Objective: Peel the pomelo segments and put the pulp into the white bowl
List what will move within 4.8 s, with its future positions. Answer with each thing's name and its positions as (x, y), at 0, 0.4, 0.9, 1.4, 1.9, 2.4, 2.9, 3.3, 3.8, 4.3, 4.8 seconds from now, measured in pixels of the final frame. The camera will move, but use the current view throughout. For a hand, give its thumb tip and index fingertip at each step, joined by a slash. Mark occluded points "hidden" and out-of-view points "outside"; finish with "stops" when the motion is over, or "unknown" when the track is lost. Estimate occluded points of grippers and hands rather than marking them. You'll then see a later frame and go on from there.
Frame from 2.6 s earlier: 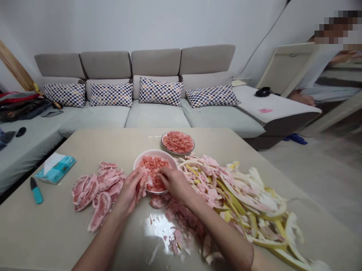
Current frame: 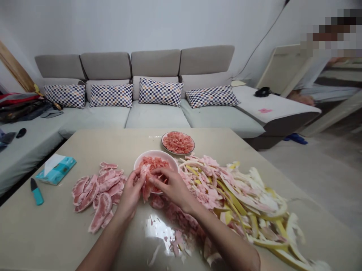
pink pomelo segment with membrane: (146, 181) (147, 185) (146, 181) (146, 182) (146, 184) (144, 184) (142, 184) (146, 188) (147, 187) (137, 185) (144, 190)
left hand: (147, 174)/(146, 169) (151, 176)/(149, 176) (145, 174)/(147, 171) (145, 175)/(146, 172) (145, 176)/(146, 174) (142, 175)/(141, 176) (141, 174)/(141, 177) (148, 179)/(147, 179) (148, 178)/(147, 183) (139, 174)/(137, 179) (148, 180)/(148, 183)
right hand: (152, 176)/(150, 174) (150, 179)/(149, 177) (153, 175)/(152, 174) (153, 176)/(151, 174) (154, 177)/(151, 176) (154, 176)/(151, 176) (159, 173)/(157, 172) (149, 184)/(148, 180) (155, 184)/(152, 181) (164, 172)/(160, 167) (152, 185)/(151, 188)

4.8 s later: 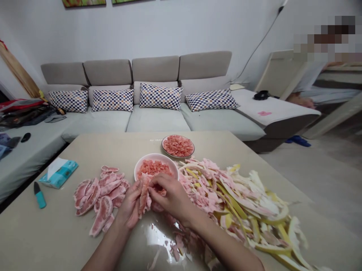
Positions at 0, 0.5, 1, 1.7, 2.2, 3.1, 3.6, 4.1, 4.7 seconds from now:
pink pomelo segment with membrane: (144, 193) (145, 191) (147, 193) (146, 191) (145, 188) (148, 190) (149, 189) (141, 186) (142, 187)
left hand: (148, 183)/(147, 186) (147, 182)/(148, 183) (150, 183)/(150, 186) (147, 183)/(146, 185) (145, 180)/(142, 176) (153, 189)/(150, 185) (152, 186)/(151, 187) (144, 179)/(147, 184) (148, 182)/(148, 189)
right hand: (151, 188)/(151, 191) (160, 182)/(156, 181) (154, 189)/(151, 191) (163, 179)/(160, 177) (162, 176)/(163, 180) (154, 179)/(152, 182) (155, 177)/(154, 184) (150, 185)/(151, 181) (152, 181)/(152, 183)

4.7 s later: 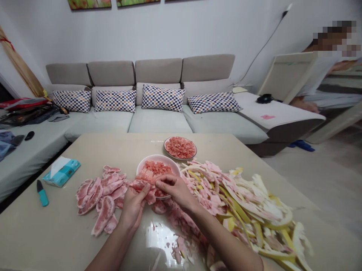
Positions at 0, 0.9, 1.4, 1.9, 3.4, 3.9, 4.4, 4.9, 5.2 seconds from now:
right hand: (156, 182)/(155, 184) (160, 181)/(164, 187) (156, 184)/(157, 187) (160, 185)/(164, 194) (156, 186)/(154, 181) (163, 180)/(161, 176) (159, 185)/(160, 189) (165, 177)/(164, 174) (157, 181)/(155, 181)

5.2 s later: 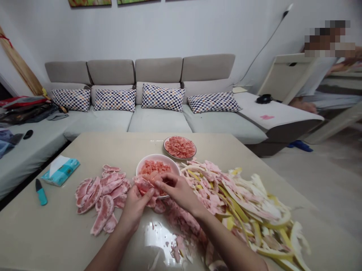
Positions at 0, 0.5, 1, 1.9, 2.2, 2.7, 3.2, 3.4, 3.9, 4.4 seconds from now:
pink pomelo segment with membrane: (146, 186) (147, 190) (145, 192) stops
right hand: (157, 180)/(155, 181) (160, 183)/(160, 188) (153, 188)/(156, 178) (162, 179)/(158, 171) (154, 187)/(155, 185) (164, 175)/(163, 173) (157, 179)/(152, 179) (155, 182)/(156, 185) (161, 176)/(162, 181) (158, 181)/(157, 173)

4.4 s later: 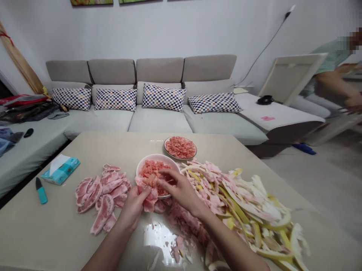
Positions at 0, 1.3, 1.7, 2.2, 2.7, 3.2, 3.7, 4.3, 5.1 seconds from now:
left hand: (154, 185)/(152, 194) (156, 189)/(151, 193) (157, 189)/(153, 192) (156, 188)/(153, 194) (159, 190)/(154, 195) (158, 190)/(154, 195) (157, 189)/(154, 194) (158, 189)/(153, 194) (155, 187)/(156, 186)
right hand: (159, 181)/(157, 173) (154, 189)/(152, 180) (158, 178)/(156, 186) (164, 176)/(160, 174) (157, 185)/(157, 186) (162, 178)/(157, 175) (156, 188)/(153, 187) (168, 177)/(160, 173) (157, 183)/(152, 183)

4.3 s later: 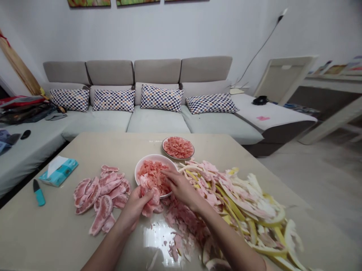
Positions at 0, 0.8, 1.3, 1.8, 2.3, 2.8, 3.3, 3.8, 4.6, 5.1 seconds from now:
pink pomelo segment with membrane: (149, 196) (151, 196) (152, 197) (151, 198) (149, 197) (150, 199) (151, 193) (154, 187) (202, 180) hidden
left hand: (156, 189)/(151, 195) (153, 187)/(155, 186) (153, 188)/(155, 188) (154, 188)/(155, 186) (149, 185)/(150, 187) (154, 187)/(156, 187) (148, 184)/(150, 185) (143, 181)/(150, 182) (184, 208)/(186, 208) (241, 172)/(255, 172)
right hand: (166, 177)/(158, 173) (155, 183)/(150, 183) (154, 183)/(154, 188) (155, 182)/(155, 184) (164, 174)/(160, 173) (156, 184)/(153, 184) (165, 177)/(159, 176) (167, 176)/(163, 173) (214, 176)/(210, 172) (258, 210)/(248, 188)

